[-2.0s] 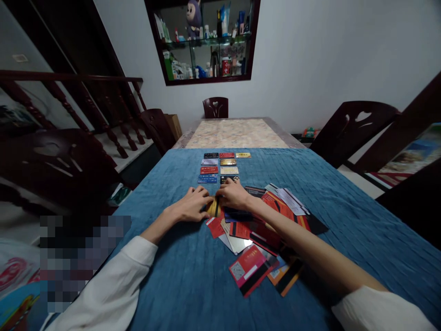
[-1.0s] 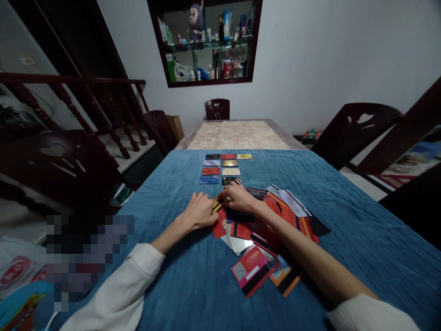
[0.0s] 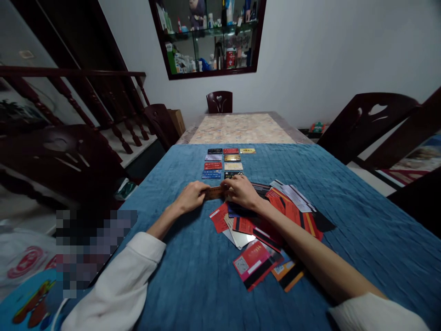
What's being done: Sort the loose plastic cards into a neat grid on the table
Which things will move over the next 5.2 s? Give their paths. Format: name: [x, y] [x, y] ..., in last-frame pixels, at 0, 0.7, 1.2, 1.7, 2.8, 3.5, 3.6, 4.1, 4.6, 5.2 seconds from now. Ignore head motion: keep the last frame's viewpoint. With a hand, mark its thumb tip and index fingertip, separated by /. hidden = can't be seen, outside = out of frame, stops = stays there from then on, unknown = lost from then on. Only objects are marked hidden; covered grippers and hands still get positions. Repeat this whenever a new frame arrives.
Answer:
gold card: [214, 193] [215, 192] [218, 183] [228, 173] [233, 153] stops
left hand: [203, 193]/[212, 190] [204, 192]/[212, 187] [206, 184]/[215, 178] [218, 177]/[224, 168] [226, 159]/[228, 154] [225, 160]/[227, 159] [225, 160]/[227, 159] [226, 160]/[228, 159] [225, 159]/[228, 160] [236, 171]/[240, 172]
right hand: [229, 193]/[221, 187] [227, 193]/[221, 185] [229, 184]/[222, 175] [236, 178]/[233, 166] [240, 159]/[238, 155] [238, 160]/[237, 158] [238, 160]/[237, 158] [239, 160]/[237, 159] [242, 160]/[237, 157] [255, 166]/[250, 166]

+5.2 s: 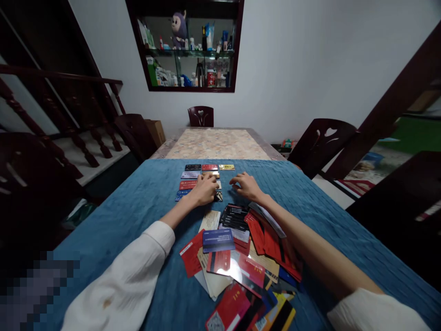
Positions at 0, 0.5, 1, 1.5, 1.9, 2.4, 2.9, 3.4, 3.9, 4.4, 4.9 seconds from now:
lavender card: hidden hidden [267, 214] [255, 215] [254, 221] [253, 226] [255, 226] [258, 218] [258, 217] [257, 211] [248, 205]
left hand: [214, 192]/[218, 193] [234, 215]/[237, 214] [244, 230]/[251, 227] [241, 227]/[247, 224] [246, 230]/[250, 222] [246, 233]/[249, 227] [245, 231]/[247, 231] [244, 218]/[247, 223] [243, 215]/[247, 220] [240, 213]/[246, 213] [238, 210]/[247, 204]
right hand: [234, 186]/[229, 185] [258, 201]/[255, 201] [271, 220]/[272, 219] [265, 224]/[257, 218] [262, 229]/[251, 221] [260, 233]/[252, 228] [261, 236]/[256, 226] [267, 223]/[260, 220] [268, 222]/[262, 221] [272, 212]/[263, 209] [257, 204]/[248, 201]

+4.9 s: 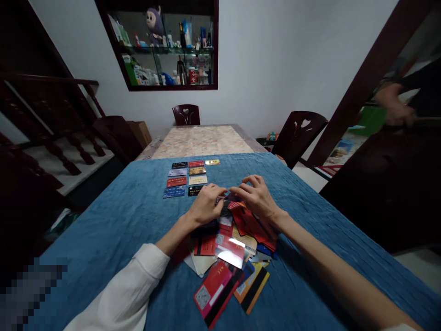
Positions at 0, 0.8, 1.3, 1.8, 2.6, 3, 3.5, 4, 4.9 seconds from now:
lavender card: [229, 194] [228, 201] [225, 197] [225, 194] [223, 192] [207, 184] [182, 169] [175, 168] [174, 170]
left hand: [221, 199]/[229, 193] [216, 202]/[222, 202] [214, 197]/[220, 198] [214, 195]/[220, 190] [214, 199]/[219, 187] [200, 192]/[205, 178] [178, 179]/[182, 169] [171, 177]/[175, 168] [170, 179]/[174, 177]
right hand: [237, 192]/[229, 190] [236, 197]/[229, 194] [231, 200]/[227, 191] [235, 197]/[230, 188] [232, 196]/[229, 186] [217, 190]/[215, 177] [194, 179]/[192, 166] [186, 175]/[185, 168] [186, 176]/[185, 175]

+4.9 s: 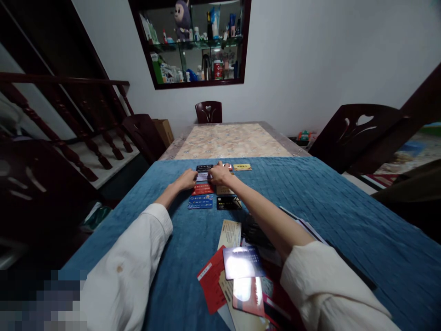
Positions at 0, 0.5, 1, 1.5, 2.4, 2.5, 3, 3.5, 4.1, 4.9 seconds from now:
left hand: [193, 182]/[197, 180] [193, 183]/[198, 179] [193, 180]/[198, 176] [204, 179]/[205, 183] [237, 204]/[238, 208] [243, 208]/[244, 212] [258, 228]/[262, 223] [254, 229]/[258, 227] [252, 230]/[251, 231] [245, 218]/[249, 223]
right hand: [211, 181]/[210, 179] [211, 181]/[210, 177] [215, 178]/[212, 175] [226, 180]/[224, 181] [267, 204]/[264, 206] [270, 208]/[266, 211] [267, 218]/[268, 215] [275, 223]/[278, 224] [266, 231]/[264, 221] [271, 224]/[265, 220]

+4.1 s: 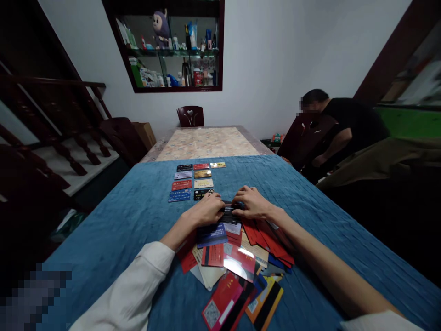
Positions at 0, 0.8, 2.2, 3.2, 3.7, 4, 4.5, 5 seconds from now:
black card: [231, 206] [228, 206] [232, 196] [228, 197] [228, 195] stops
left hand: [221, 214]/[221, 216] [215, 204]/[219, 208] [220, 199]/[226, 197] [219, 198]/[221, 203] [217, 195]/[219, 198] [216, 194]/[220, 196] [216, 194]/[220, 194] [215, 194]/[221, 191]
right hand: [232, 214]/[232, 207] [237, 208]/[233, 206] [232, 194]/[228, 191] [231, 199]/[228, 193] [233, 199]/[229, 188] [234, 197]/[231, 185] stops

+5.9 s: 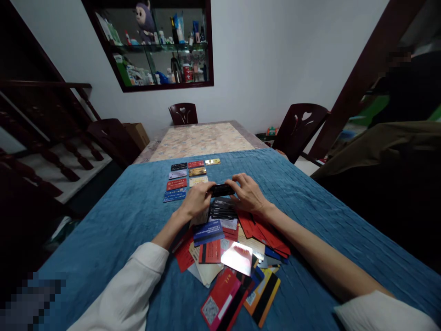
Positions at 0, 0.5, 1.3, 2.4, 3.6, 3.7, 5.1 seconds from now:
black card: [222, 189] [222, 189] [215, 184] [180, 163] [179, 166] stops
left hand: [209, 192]/[217, 186] [209, 193]/[218, 183] [206, 192]/[212, 174] [174, 170]/[177, 163] [173, 172]/[178, 170] [172, 172]/[178, 170] [209, 197]/[212, 195]
right hand: [231, 192]/[225, 184] [231, 193]/[225, 183] [225, 189]/[218, 177] [190, 167]/[186, 161] [188, 169]/[184, 167] [188, 170]/[184, 167] [220, 185]/[220, 187]

